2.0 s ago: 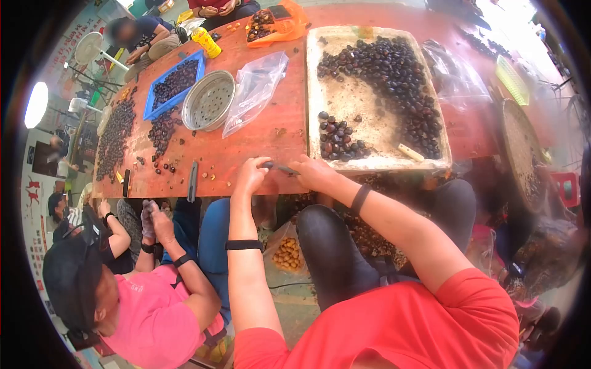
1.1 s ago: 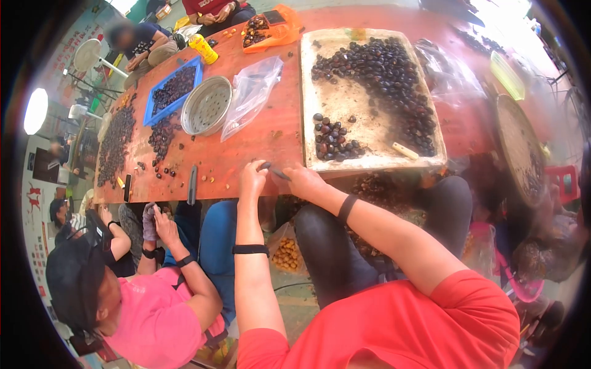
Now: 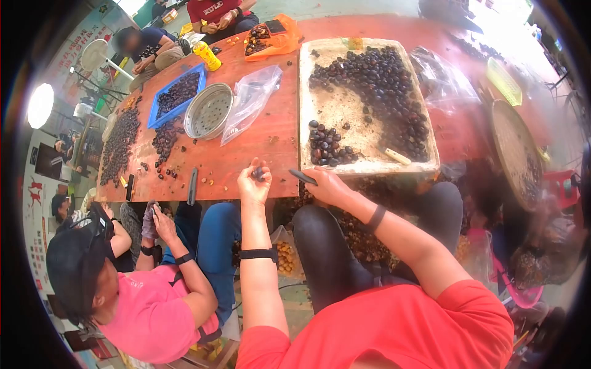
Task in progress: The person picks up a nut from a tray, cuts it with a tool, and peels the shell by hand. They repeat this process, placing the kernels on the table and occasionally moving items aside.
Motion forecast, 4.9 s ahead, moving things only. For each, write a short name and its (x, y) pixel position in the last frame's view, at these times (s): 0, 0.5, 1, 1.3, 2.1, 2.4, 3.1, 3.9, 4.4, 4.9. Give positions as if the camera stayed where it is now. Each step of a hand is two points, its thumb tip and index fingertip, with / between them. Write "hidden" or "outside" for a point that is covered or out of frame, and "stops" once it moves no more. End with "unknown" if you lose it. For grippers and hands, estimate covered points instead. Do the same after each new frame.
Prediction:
dark grey utility knife: (303, 177) (295, 173) (307, 171) (310, 168) (282, 167) (281, 167) (286, 175) (281, 169) (286, 172) (288, 167)
dark brown chestnut: (259, 173) (279, 154) (287, 137) (291, 128) (270, 165) stops
left hand: (248, 163)/(256, 160) (256, 165)/(258, 158) (298, 143)/(294, 128) (293, 134)/(291, 123) (270, 170)/(271, 159) stops
right hand: (309, 185)/(303, 174) (299, 182)/(294, 168) (310, 177)/(307, 167) (313, 176)/(310, 164) (284, 174)/(284, 164) (282, 173)/(282, 162) (293, 182)/(294, 175) (291, 175)/(285, 166) (299, 182)/(296, 173) (290, 172)/(287, 163)

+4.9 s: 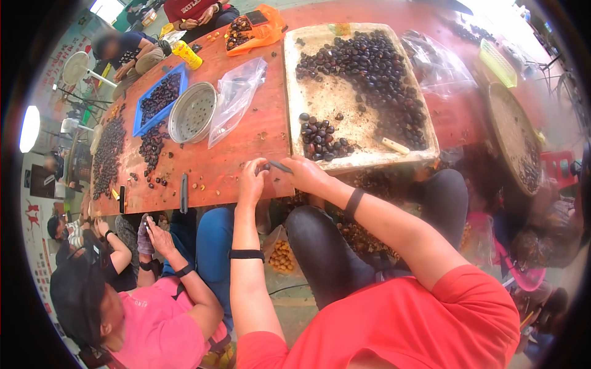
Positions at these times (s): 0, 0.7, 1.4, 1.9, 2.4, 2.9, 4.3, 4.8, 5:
dark grey utility knife: (281, 167) (280, 169) (312, 178) (291, 178) (267, 173) (261, 173) (293, 183) (331, 176) (313, 176)
dark brown chestnut: hidden hidden hidden (248, 173) (251, 172) (249, 170) (278, 154) hidden hidden
dark brown chestnut: hidden hidden hidden (247, 187) hidden hidden hidden (288, 144) (266, 161)
left hand: (266, 172)/(264, 159) (267, 171)/(264, 163) (291, 129)/(290, 128) (238, 168)/(246, 166) (253, 175)/(250, 166) (252, 175)/(251, 166) (276, 158)/(273, 154) (289, 133)/(290, 129) (263, 162)/(262, 154)
right hand: (283, 172)/(279, 162) (282, 176)/(284, 171) (320, 187)/(313, 174) (296, 186)/(288, 174) (277, 179)/(269, 168) (275, 181)/(268, 171) (301, 189)/(295, 176) (336, 186)/(330, 170) (320, 186)/(307, 169)

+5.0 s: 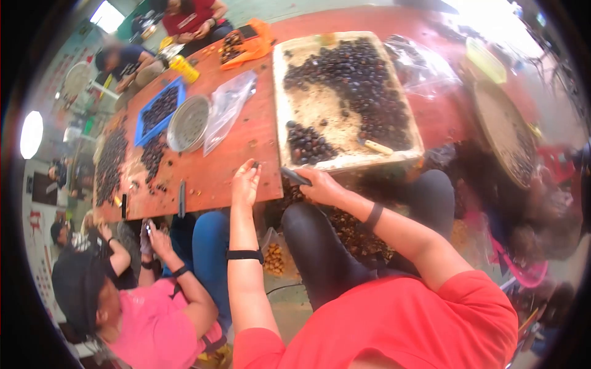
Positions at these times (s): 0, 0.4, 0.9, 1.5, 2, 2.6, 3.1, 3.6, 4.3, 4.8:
dark grey utility knife: (295, 177) (263, 178) (256, 176) (268, 181) (259, 179) (275, 183) (346, 176) (366, 173) (416, 136) (418, 135)
dark brown chestnut: (255, 166) (251, 178) (249, 176) (250, 176) (249, 178) (253, 170) (328, 127) hidden hidden hidden
handful of dark chestnuts: hidden hidden hidden hidden hidden hidden hidden hidden (378, 100) (392, 98)
left hand: (252, 167)/(251, 160) (250, 182)/(249, 172) (247, 182)/(249, 171) (248, 181)/(246, 172) (247, 180)/(246, 173) (251, 172)/(250, 169) (325, 130)/(323, 123) (328, 118)/(325, 113) (390, 113)/(388, 95) (401, 105)/(400, 100)
right hand: (302, 186)/(290, 171) (271, 184)/(263, 173) (261, 184)/(260, 173) (274, 189)/(273, 180) (268, 184)/(261, 174) (286, 189)/(278, 180) (357, 186)/(348, 170) (380, 185)/(372, 170) (425, 151)/(423, 134) (425, 150)/(424, 132)

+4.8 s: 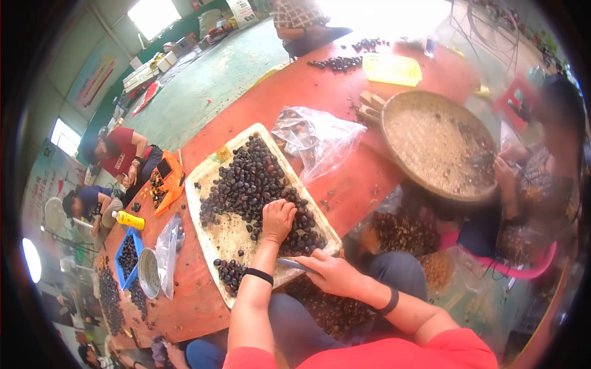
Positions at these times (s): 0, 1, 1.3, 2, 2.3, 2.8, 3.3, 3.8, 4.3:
dark grey utility knife: (295, 265) (295, 265) (290, 269) (277, 279) (272, 279) (268, 278) (214, 307) (208, 308) (213, 314)
handful of dark chestnuts: (282, 208) (289, 210) (280, 208) (225, 239) (238, 239) (204, 268) hidden hidden hidden
dark brown chestnut: hidden hidden hidden hidden hidden hidden (199, 302) (210, 310) (210, 313)
left hand: (295, 209)/(292, 204) (294, 212)/(294, 204) (288, 210)/(286, 199) (216, 234)/(216, 226) (229, 228)/(232, 225) (196, 263)/(195, 256) (199, 305)/(195, 297) (206, 315)/(201, 309) (213, 317)/(206, 308)
right hand: (310, 272)/(299, 258) (311, 274)/(301, 258) (307, 277)/(300, 266) (288, 285)/(275, 273) (282, 287)/(271, 272) (273, 288)/(268, 273) (222, 312)/(213, 302) (212, 314)/(208, 306) (219, 316)/(213, 311)

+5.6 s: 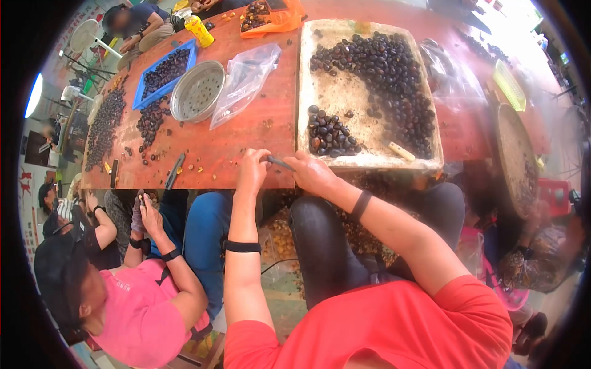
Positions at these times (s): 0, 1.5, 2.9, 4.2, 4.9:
dark grey utility knife: (281, 163) (283, 157) (288, 157) (289, 167) (314, 172)
left hand: (267, 165)/(268, 154) (269, 162)/(273, 150) (270, 161)/(268, 152) (270, 162)/(267, 152) (267, 134)/(272, 129)
right hand: (293, 173)/(288, 162) (298, 166)/(288, 153) (299, 164)/(292, 154) (296, 175)/(295, 169) (323, 181)/(316, 168)

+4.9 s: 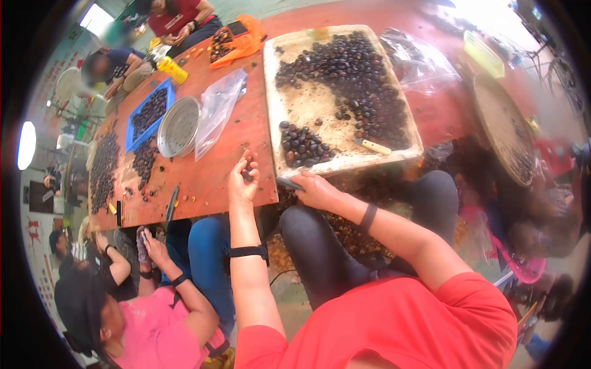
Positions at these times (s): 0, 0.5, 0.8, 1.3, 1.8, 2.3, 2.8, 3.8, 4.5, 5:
dark grey utility knife: (290, 184) (285, 156) (265, 178) (248, 181) (254, 186) (250, 177) (249, 176) (266, 183) (308, 183) (275, 179)
dark brown chestnut: (248, 173) (239, 184) (240, 181) (238, 181) (238, 179) (240, 175) (240, 174) (242, 168) hidden hidden
dark brown chestnut: hidden hidden hidden hidden hidden hidden hidden hidden (267, 139) (234, 184)
left hand: (243, 157)/(247, 152) (237, 179)/(238, 171) (246, 184)/(240, 176) (241, 183)/(239, 175) (239, 181)/(238, 174) (240, 179)/(240, 168) (239, 179)/(241, 168) (246, 170)/(246, 162) (270, 124)/(271, 123) (231, 181)/(231, 171)
right hand: (300, 191)/(291, 180) (293, 163)/(287, 153) (273, 183)/(266, 172) (257, 188)/(250, 179) (262, 190)/(255, 181) (260, 183)/(251, 173) (258, 184)/(254, 175) (274, 189)/(269, 180) (316, 191)/(310, 176) (284, 186)/(276, 176)

